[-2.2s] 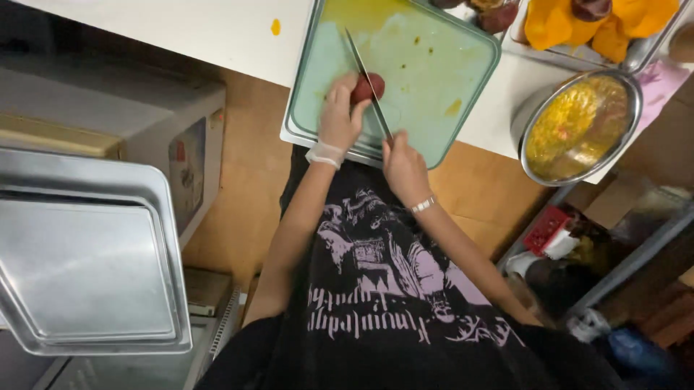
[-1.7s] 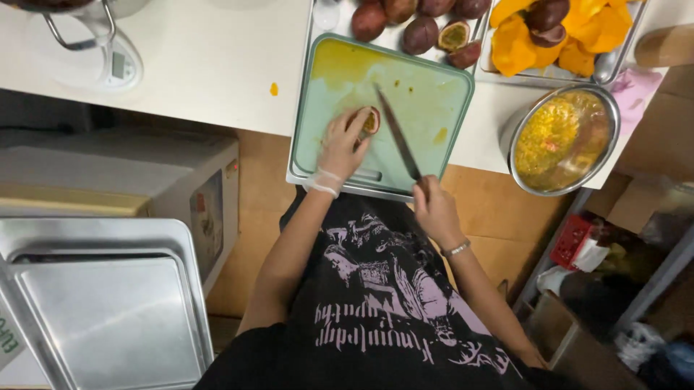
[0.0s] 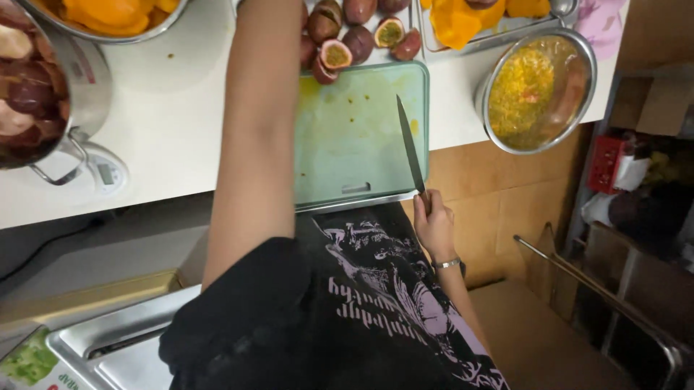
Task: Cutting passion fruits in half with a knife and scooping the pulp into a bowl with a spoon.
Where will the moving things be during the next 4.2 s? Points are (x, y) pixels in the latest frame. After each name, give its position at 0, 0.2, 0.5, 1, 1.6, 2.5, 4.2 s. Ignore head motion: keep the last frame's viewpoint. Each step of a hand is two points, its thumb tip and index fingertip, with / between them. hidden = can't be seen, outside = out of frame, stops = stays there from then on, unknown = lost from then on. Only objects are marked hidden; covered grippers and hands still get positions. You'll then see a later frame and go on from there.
kitchen knife with wooden handle: (411, 152) (410, 156) (376, 166) (371, 174) (361, 177) (352, 173) (438, 155)
maroon passion fruit: hidden hidden (342, 158) (336, 171) (332, 170) (338, 171) (396, 100)
right hand: (417, 197)/(423, 195) (416, 200)/(423, 197) (404, 201)/(408, 191) (405, 206)/(411, 198) (394, 211)/(405, 204) (379, 206)/(390, 198) (444, 204)/(450, 201)

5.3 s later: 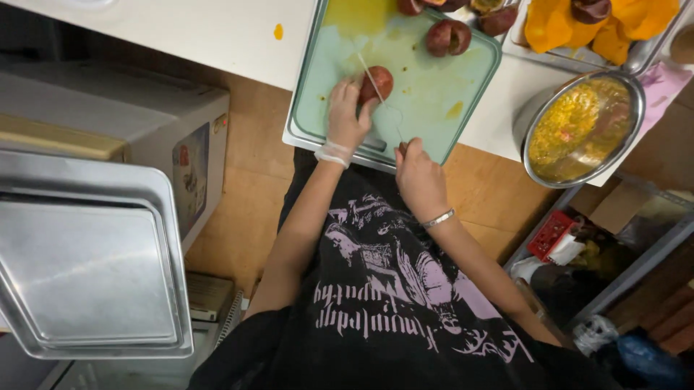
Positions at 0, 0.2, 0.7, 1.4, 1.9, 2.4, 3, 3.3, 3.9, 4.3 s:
kitchen knife with wooden handle: (383, 104) (367, 71) (388, 101) (460, 115) (417, 119) (370, 116) (357, 95) (357, 97) (374, 120) (367, 110)
orange-red passion fruit: (375, 83) (376, 84) (378, 83) (386, 57) stops
dark purple passion fruit: hidden hidden hidden hidden outside (353, 94) stops
left hand: (374, 101)/(359, 74) (374, 102)/(361, 76) (381, 106)/(361, 73) outside outside (354, 109)/(338, 83) (360, 111)/(347, 90) (360, 111)/(345, 89) (360, 111)/(348, 93) (362, 106)/(346, 84)
right hand: (396, 149)/(411, 148) (384, 123)/(397, 123) (405, 151)/(416, 148) (441, 169)/(444, 171) (418, 167)/(424, 165) (397, 161)/(405, 153) (383, 150)/(396, 147) (374, 146)/(390, 142) (389, 174)/(403, 172) (384, 159)/(397, 157)

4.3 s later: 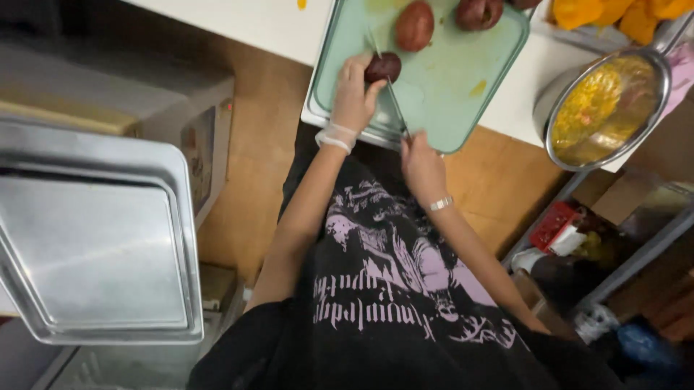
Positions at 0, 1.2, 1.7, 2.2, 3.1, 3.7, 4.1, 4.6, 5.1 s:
kitchen knife with wooden handle: (390, 89) (467, 116) (463, 116) (451, 104) (385, 103) (388, 107) (405, 102) (509, 129) (518, 143)
dark purple passion fruit: (383, 68) (437, 12) (443, 28) stops
yellow-orange passion fruit: hidden hidden hidden hidden (370, 81) (376, 84) (375, 92) (385, 37) (454, 74)
left hand: (386, 83)/(372, 58) (432, 33)/outside outside outside (369, 95)/(357, 70) (375, 97)/(363, 73) (386, 107)/(374, 68) (401, 54)/(409, 9) (468, 83)/(493, 51)
right hand: (405, 141)/(418, 140) (454, 167)/(460, 170) (451, 164)/(457, 167) (444, 157)/(451, 157) (406, 157)/(419, 154) (403, 155)/(417, 152) (421, 156)/(430, 152) (487, 179)/(488, 182) (486, 185)/(488, 188)

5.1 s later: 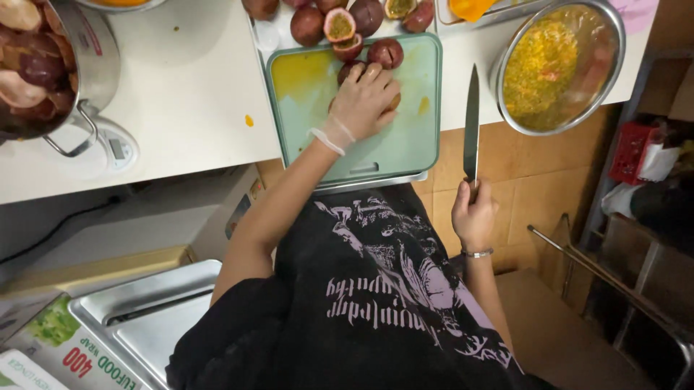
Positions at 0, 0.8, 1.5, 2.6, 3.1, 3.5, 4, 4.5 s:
kitchen knife with wooden handle: (472, 132) (437, 120) (347, 159) (338, 149) (401, 115) (439, 93) (426, 112) (426, 112)
purplish red passion fruit: hidden (319, 12) (315, 154) (314, 146) (317, 151) (318, 142) stops
metal spoon: hidden hidden hidden hidden outside outside (584, 4) (596, 7)
left hand: (395, 112)/(397, 81) (336, 23)/(305, 7) (327, 161)/(301, 152) (322, 156)/(303, 149) (332, 157)/(304, 137) (335, 150)/(305, 126) (320, 145)/(306, 121) (321, 146)/(302, 127)
right hand: (462, 183)/(467, 183) (441, 173)/(447, 171) (381, 194)/(385, 183) (362, 185)/(374, 176) (411, 170)/(412, 163) (427, 152)/(440, 145) (505, 134)/(506, 133) (599, 14)/(604, 17)

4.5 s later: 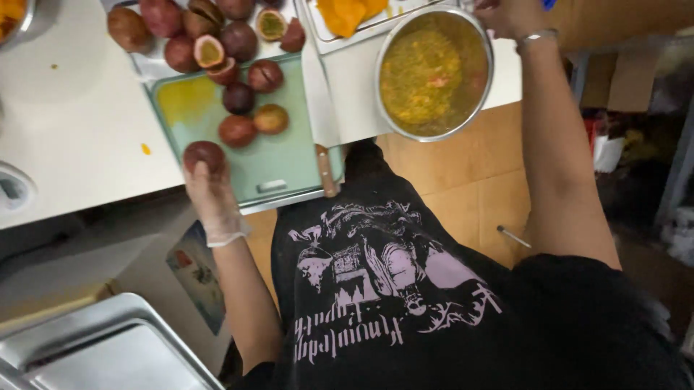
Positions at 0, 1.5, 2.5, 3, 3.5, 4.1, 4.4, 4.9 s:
purplish red passion fruit: (204, 159) (434, 67) (429, 73) (425, 77) (434, 77) (420, 78) stops
metal spoon: (468, 5) (472, 81) (459, 72) (459, 77) (463, 74) (467, 86) stops
left hand: (205, 164)/(192, 147) (420, 50)/(431, 45) (415, 47)/(422, 46) (410, 49)/(420, 45) (422, 48)/(429, 49) (404, 53)/(411, 51) (409, 51)/(426, 60) (408, 51)/(418, 56)
right hand: (473, 12)/(481, 15) (486, 104)/(481, 87) (473, 104)/(463, 80) (476, 100)/(468, 82) (478, 105)/(467, 85) (476, 107)/(470, 94) stops

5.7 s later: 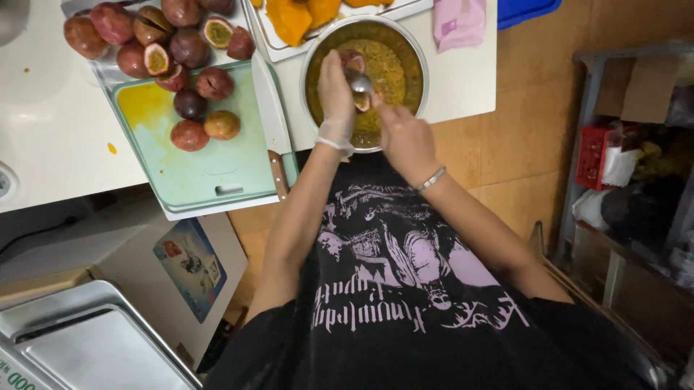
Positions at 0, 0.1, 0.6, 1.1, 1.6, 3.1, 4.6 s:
purplish red passion fruit: (355, 80) (351, 81) (355, 85) (358, 70) (360, 60) (365, 64) (356, 76)
metal spoon: (367, 89) (365, 98) (378, 96) (383, 95) (374, 93) (369, 110) (385, 89)
left hand: (330, 52)/(348, 52) (325, 53)/(345, 53) (331, 57)/(355, 60) (344, 43)/(362, 43) (347, 31)/(365, 37) (361, 33)/(362, 46) (341, 35)/(364, 43)
right hand: (386, 118)/(378, 100) (387, 118)/(378, 103) (398, 116)/(387, 104) (403, 118)/(390, 104) (395, 120)/(383, 106) (393, 124)/(387, 120) (405, 106)/(403, 97)

